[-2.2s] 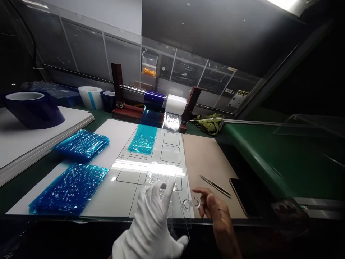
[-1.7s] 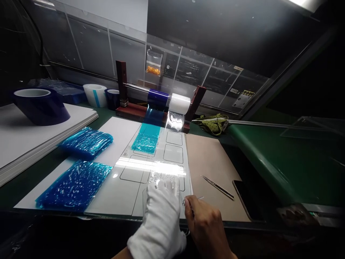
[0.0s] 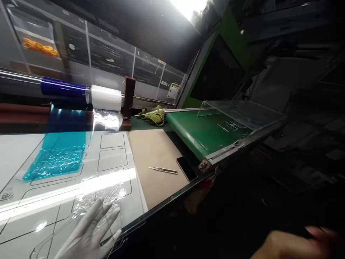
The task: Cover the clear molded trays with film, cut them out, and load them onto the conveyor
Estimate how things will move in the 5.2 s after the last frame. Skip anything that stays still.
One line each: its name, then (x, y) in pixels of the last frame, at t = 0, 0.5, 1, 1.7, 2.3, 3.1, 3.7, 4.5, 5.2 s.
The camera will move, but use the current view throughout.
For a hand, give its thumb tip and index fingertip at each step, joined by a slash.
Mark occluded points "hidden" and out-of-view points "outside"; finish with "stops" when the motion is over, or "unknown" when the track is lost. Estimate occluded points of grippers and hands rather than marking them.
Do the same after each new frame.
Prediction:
metal utility knife: (164, 170) (164, 170) (157, 166) (127, 233) (134, 229) (167, 211) (170, 169) (171, 173) (171, 173)
clear molded tray: hidden hidden (88, 235) outside outside (117, 241) (109, 223) (120, 197) (123, 174)

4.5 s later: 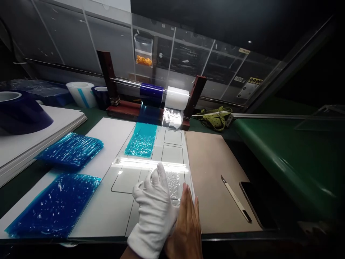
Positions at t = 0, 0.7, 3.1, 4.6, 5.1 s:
metal utility knife: (236, 199) (236, 199) (236, 199) (232, 182) (172, 197)
clear molded tray: (168, 187) (163, 181) stops
molded tray with blue film: (140, 146) (140, 146) (101, 223) (111, 213) (111, 213)
blue film roll: (152, 94) (152, 94) (144, 95) (152, 95) (152, 95)
left hand: (174, 187)/(160, 165) (139, 184)/(109, 161) (90, 200)/(82, 198) (108, 229)/(113, 215) (129, 212)/(145, 200)
right hand: (172, 223)/(186, 190) (179, 163)/(178, 138) (115, 222)/(126, 231) (232, 185)/(228, 187) (165, 195)/(162, 197)

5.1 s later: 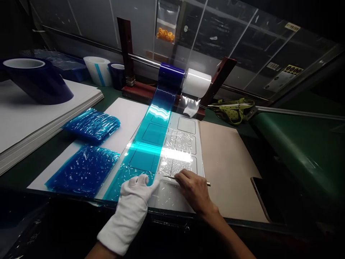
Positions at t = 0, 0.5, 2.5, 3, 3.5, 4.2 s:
metal utility knife: (186, 180) (194, 180) hidden (192, 145) (208, 150) (219, 185)
right hand: (179, 177)/(176, 179) (187, 179)/(185, 183) unknown

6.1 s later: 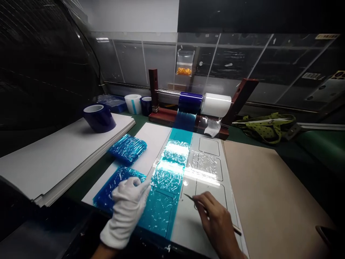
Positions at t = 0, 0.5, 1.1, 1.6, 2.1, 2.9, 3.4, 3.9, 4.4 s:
metal utility knife: (213, 214) (164, 193) (190, 202) (229, 241) outside (191, 184) (177, 159) (188, 161) (208, 186)
molded tray with blue film: (158, 212) (158, 212) (158, 212) (158, 212) (153, 216) (119, 189) hidden hidden hidden
left hand: (151, 183)/(143, 182) (143, 199)/(143, 194) (139, 202)/(131, 197) (127, 226)/(127, 249) (139, 227)/(130, 244) (97, 190)/(87, 192) (160, 166)/(157, 161) (159, 165)/(156, 162) (171, 180)/(163, 162)
right hand: (199, 202)/(192, 201) (157, 184)/(155, 188) (181, 192)/(178, 198) (209, 215)/(207, 221) (217, 237)/(213, 236) unknown

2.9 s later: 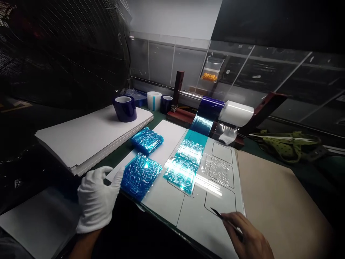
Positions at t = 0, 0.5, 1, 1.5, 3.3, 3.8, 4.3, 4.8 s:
metal utility knife: (209, 185) (196, 161) (205, 167) (220, 189) hidden outside stops
stack of blue film-covered trays: (140, 177) (140, 177) (140, 177) (140, 177) (140, 177) (136, 175) (172, 189) (192, 198)
clear molded tray: (182, 174) (182, 174) (182, 174) (184, 176) (139, 174) hidden hidden hidden
left hand: (126, 170)/(115, 170) (174, 161)/(172, 157) (173, 161)/(171, 157) (185, 176)/(178, 158) (130, 166)/(113, 155) (142, 187)/(124, 176) (162, 202)/(136, 173) (180, 209)/(180, 193)

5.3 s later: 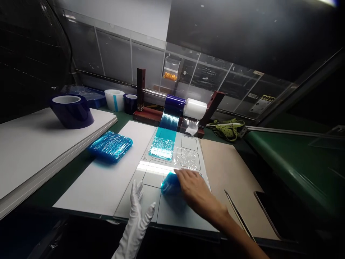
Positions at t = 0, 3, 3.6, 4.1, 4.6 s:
left hand: (151, 197)/(132, 180) (172, 194)/(157, 169) (170, 198)/(148, 176) (167, 196)/(169, 183) (163, 194)/(174, 187)
right hand: (185, 186)/(173, 170) (188, 200)/(190, 176) (183, 201)/(183, 178) stops

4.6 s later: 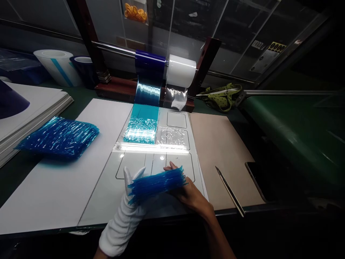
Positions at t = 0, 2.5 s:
stack of blue film-covered trays: (157, 186) (64, 129)
left hand: (141, 190)/(155, 178) (39, 116)/(46, 121)
right hand: (167, 191)/(166, 165) (135, 215)/(139, 188)

